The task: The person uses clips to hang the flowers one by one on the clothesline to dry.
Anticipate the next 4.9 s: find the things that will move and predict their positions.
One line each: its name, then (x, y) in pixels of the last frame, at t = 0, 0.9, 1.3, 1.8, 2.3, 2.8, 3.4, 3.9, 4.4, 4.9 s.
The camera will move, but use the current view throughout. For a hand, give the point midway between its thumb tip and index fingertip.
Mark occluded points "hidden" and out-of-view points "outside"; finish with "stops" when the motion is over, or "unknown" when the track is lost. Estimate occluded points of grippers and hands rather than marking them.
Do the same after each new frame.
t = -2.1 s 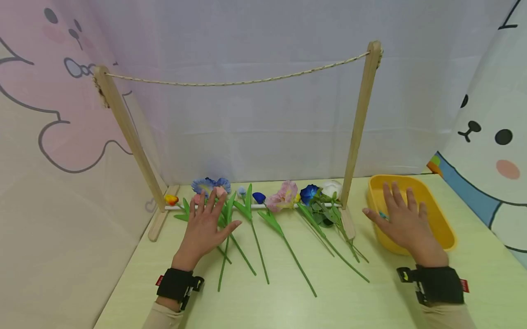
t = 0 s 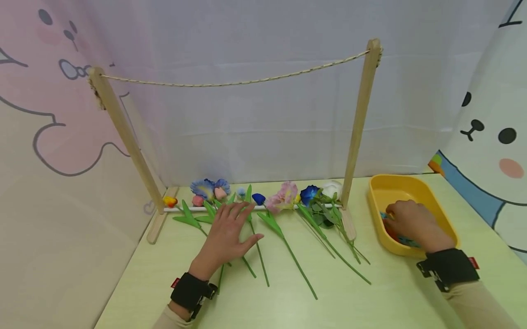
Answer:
light blue clothespin: hidden (384, 212) (382, 204) (354, 213) (316, 213) (295, 225) (291, 226) (286, 223) (279, 220) (266, 215)
left hand: (257, 220) (271, 228) (276, 230) (288, 233) (290, 234) (286, 231) (283, 231) (278, 225) (272, 221) (257, 214)
right hand: (383, 218) (384, 214) (382, 209) (351, 216) (315, 218) (295, 223) (290, 225) (290, 228) (323, 221) (317, 234)

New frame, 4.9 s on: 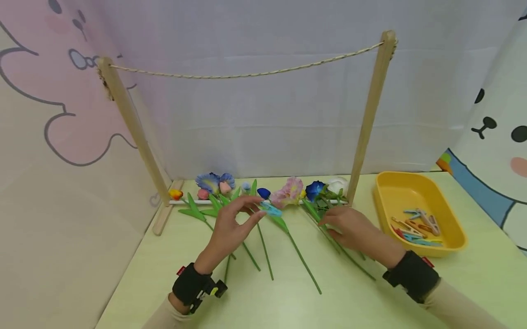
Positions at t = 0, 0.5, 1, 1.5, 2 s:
light blue clothespin: (271, 209) (266, 209) (260, 207) (234, 192) (200, 163)
dark blue tulip: (287, 230) (287, 230) (285, 232) (271, 197) (256, 169)
left hand: (262, 209) (257, 208) (250, 206) (224, 191) (192, 164)
right hand: (322, 230) (295, 250) (290, 248) (274, 202) (258, 169)

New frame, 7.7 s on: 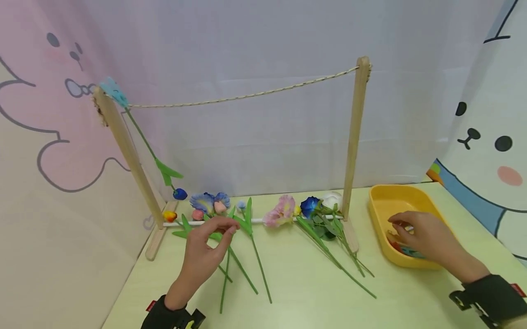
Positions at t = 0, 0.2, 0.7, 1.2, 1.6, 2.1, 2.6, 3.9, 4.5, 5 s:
red clothespin: (397, 246) (397, 246) (393, 239) (389, 234) hidden hidden hidden (334, 228) (286, 254) (278, 254)
left hand: (235, 229) (241, 232) (253, 242) (261, 249) (266, 253) (268, 257) (269, 259) (281, 260) (289, 258) (280, 258)
right hand: (389, 226) (391, 232) (390, 244) (384, 237) (382, 232) (382, 230) unknown

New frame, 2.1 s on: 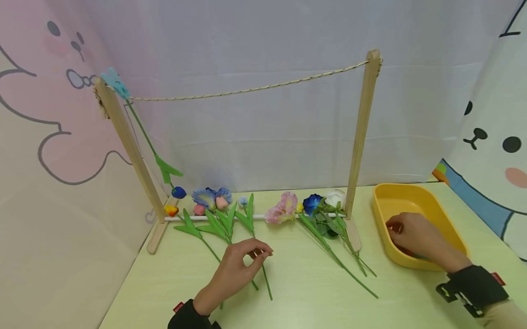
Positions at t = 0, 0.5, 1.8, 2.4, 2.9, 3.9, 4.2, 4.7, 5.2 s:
red clothespin: hidden hidden (351, 238) (292, 258) (282, 256) (256, 242) (251, 237) (235, 228) (221, 214)
pale blue tulip: (254, 236) (254, 236) (254, 236) (254, 236) (254, 236) (254, 234) (257, 241) (255, 227) (258, 206)
left hand: (270, 255) (271, 257) (283, 259) (291, 257) (282, 256) (254, 241) (247, 235) (231, 227) (213, 213)

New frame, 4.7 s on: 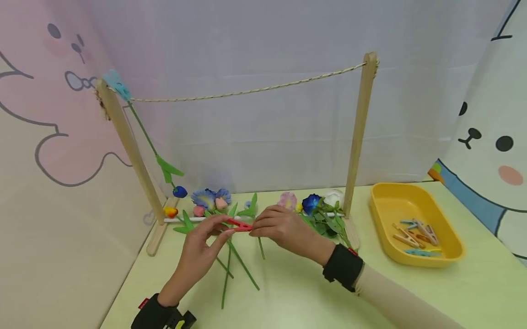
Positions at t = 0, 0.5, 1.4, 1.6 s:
red clothespin: (239, 226) (224, 212) (163, 128) (151, 112)
pale blue tulip: (257, 226) (261, 204) (216, 170) (211, 166)
left hand: (232, 227) (215, 213) (150, 126) (139, 109)
right hand: (255, 234) (256, 201) (203, 157) (198, 152)

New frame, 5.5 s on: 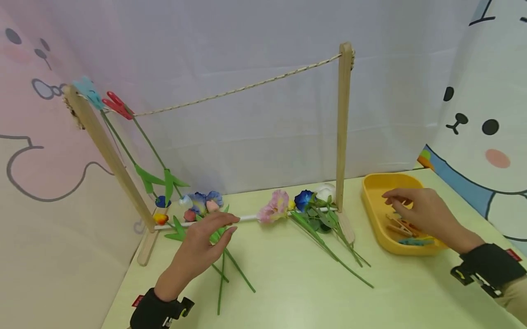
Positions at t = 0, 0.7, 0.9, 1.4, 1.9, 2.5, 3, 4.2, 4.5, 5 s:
beige clothespin: (399, 228) (390, 226) (391, 227) (376, 209) (314, 251) (291, 264) (279, 262) (249, 254) (248, 251) (243, 248)
left hand: (235, 227) (251, 245) (251, 247) (261, 253) (280, 258) (286, 268) (278, 264) (247, 255) (246, 253) (241, 250)
right hand: (384, 201) (389, 229) (390, 230) (373, 215) (317, 253) (296, 268) (285, 265) (309, 242) (303, 243) (276, 237)

